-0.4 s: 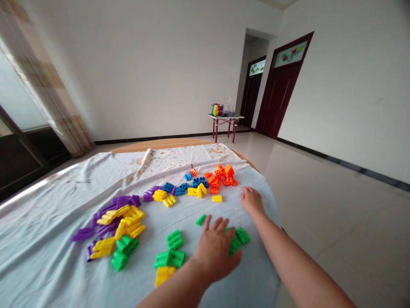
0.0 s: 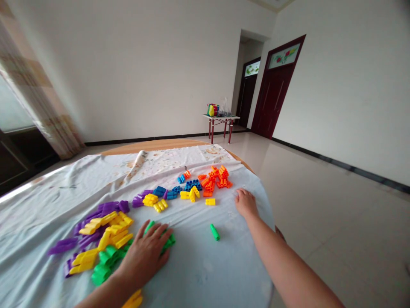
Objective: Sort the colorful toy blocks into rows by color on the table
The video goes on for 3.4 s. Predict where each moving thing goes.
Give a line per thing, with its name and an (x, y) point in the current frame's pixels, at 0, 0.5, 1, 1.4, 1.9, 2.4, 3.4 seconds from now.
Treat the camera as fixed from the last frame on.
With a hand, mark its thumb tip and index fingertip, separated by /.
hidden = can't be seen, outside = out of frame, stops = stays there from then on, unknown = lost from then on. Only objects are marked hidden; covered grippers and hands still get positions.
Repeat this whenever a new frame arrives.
pile of colorful toy blocks: (138, 231) (154, 203) (155, 202) (146, 211) (146, 211) (138, 215) (128, 224)
left hand: (168, 248)/(176, 234) (223, 180)/(222, 171) (222, 190)/(219, 182) (170, 207)/(174, 204) (225, 186)/(223, 177) (184, 189)/(185, 189) (213, 187)/(210, 182)
right hand: (238, 197)/(236, 191) (237, 196)/(235, 191) (237, 197)/(233, 192) (236, 197)/(233, 191) (237, 196)/(236, 190) (239, 191)/(241, 188) (230, 179)/(235, 174)

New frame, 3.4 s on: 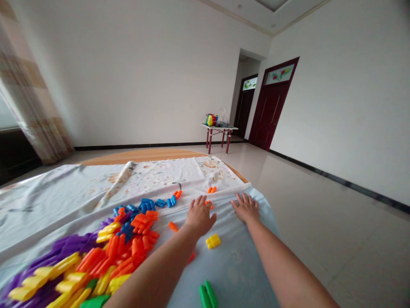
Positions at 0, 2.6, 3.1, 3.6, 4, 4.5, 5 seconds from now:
pile of colorful toy blocks: (102, 257) (102, 257) (83, 292) (92, 289) outside outside outside
right hand: (233, 201)/(238, 194) (168, 198)/(171, 190) (101, 236)/(112, 220) (123, 217)/(132, 211) (24, 269)/(40, 255) (96, 216)/(110, 211) (70, 245)/(86, 230)

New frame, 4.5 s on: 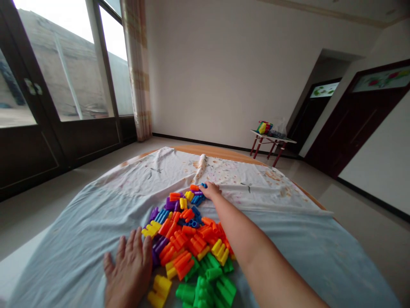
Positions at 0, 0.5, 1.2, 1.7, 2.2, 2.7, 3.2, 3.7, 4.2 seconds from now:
pile of colorful toy blocks: (189, 244) (186, 245) (182, 246) (179, 248) (178, 244) (174, 241) (173, 239) (174, 252) (175, 244)
left hand: (141, 256)/(145, 236) (143, 248)/(142, 233) (143, 240)/(138, 228) (138, 242)/(140, 228) (161, 266)/(160, 239) (183, 266)/(178, 234) (148, 229)/(139, 216) (177, 253)/(178, 234) (172, 195)/(171, 191)
right hand: (200, 186)/(203, 186) (199, 200)/(201, 194) (195, 238)/(205, 225) (227, 275)/(231, 238) outside/(213, 257) (174, 267)/(186, 219) (223, 244)/(224, 225) (202, 264)/(198, 243) (227, 241)/(228, 229)

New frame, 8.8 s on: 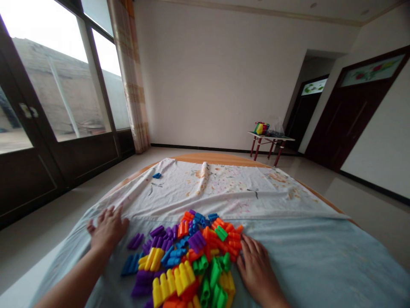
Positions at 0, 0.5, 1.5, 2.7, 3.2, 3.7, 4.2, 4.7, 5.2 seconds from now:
pile of colorful toy blocks: (187, 261) (187, 261) (187, 261) (187, 261) (187, 261) (187, 261) (187, 261) (187, 261) (183, 269)
left hand: (126, 216)/(122, 208) (120, 247)/(113, 236) (162, 183)/(159, 179) (157, 187)/(158, 183) (157, 216)/(158, 210) (128, 222)/(128, 213) (109, 256)/(103, 239) outside/(128, 270) outside

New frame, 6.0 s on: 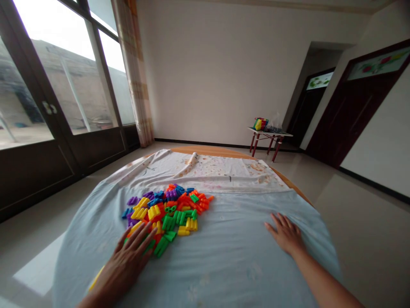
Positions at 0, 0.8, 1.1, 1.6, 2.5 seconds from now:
pile of colorful toy blocks: (160, 218) (156, 214) (155, 213) (160, 208) (163, 210)
left hand: (150, 252)/(158, 232) (207, 217)/(213, 205) (201, 206)/(207, 199) (210, 202)/(210, 194) (227, 225)/(225, 213)

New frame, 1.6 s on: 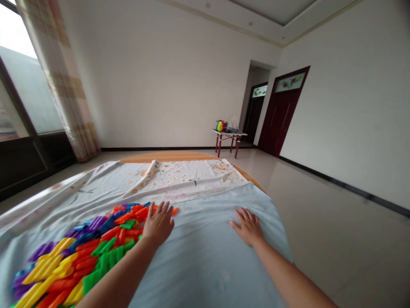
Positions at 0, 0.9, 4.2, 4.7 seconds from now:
pile of colorful toy blocks: (96, 250) (104, 252) stops
left hand: (171, 220)/(171, 209) (192, 242)/(190, 226) unknown

